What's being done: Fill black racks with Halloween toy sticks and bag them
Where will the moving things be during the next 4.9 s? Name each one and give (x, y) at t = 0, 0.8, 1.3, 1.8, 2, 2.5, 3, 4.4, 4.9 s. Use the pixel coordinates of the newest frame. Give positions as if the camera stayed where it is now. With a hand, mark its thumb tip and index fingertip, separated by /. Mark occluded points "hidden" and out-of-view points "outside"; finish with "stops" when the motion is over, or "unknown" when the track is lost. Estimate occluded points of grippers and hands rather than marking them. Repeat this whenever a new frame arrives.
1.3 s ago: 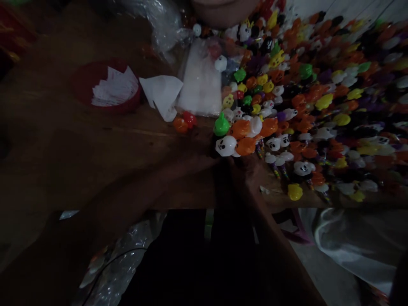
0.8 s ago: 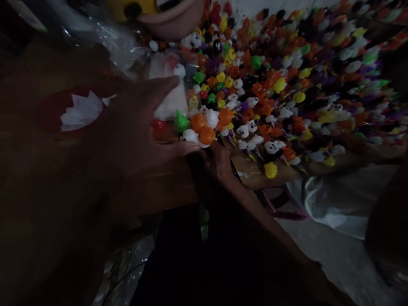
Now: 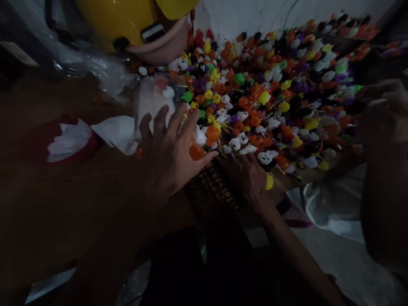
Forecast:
bunch of Halloween toy sticks: (201, 139) (204, 139) (200, 140) (197, 144) (197, 144) (201, 140) (202, 141) (194, 146) (198, 144)
black slotted rack: (215, 189) (215, 189) (215, 189) (215, 189) (215, 189) (215, 189) (215, 189) (215, 189) (221, 181)
orange pumpkin toy stick: hidden hidden hidden hidden hidden (285, 150) (214, 147) (210, 148) (214, 144)
yellow toy stick: hidden (238, 113) (232, 149) (270, 187) hidden hidden hidden hidden hidden
left hand: (210, 147)/(200, 114) (202, 146)/(207, 125) (200, 143)/(205, 131) (200, 149)/(203, 131) (201, 148)/(203, 131) (197, 145)/(200, 125) (195, 145)/(204, 124) (150, 114)/(154, 103) (161, 141)/(180, 130)
right hand: (233, 158)/(232, 154) (235, 126)/(233, 132) (228, 159)/(225, 158) (279, 162)/(272, 160) (297, 178)/(293, 172) (268, 169)/(272, 165) (203, 158)/(203, 156) (218, 166)/(211, 162) (193, 163)/(194, 166)

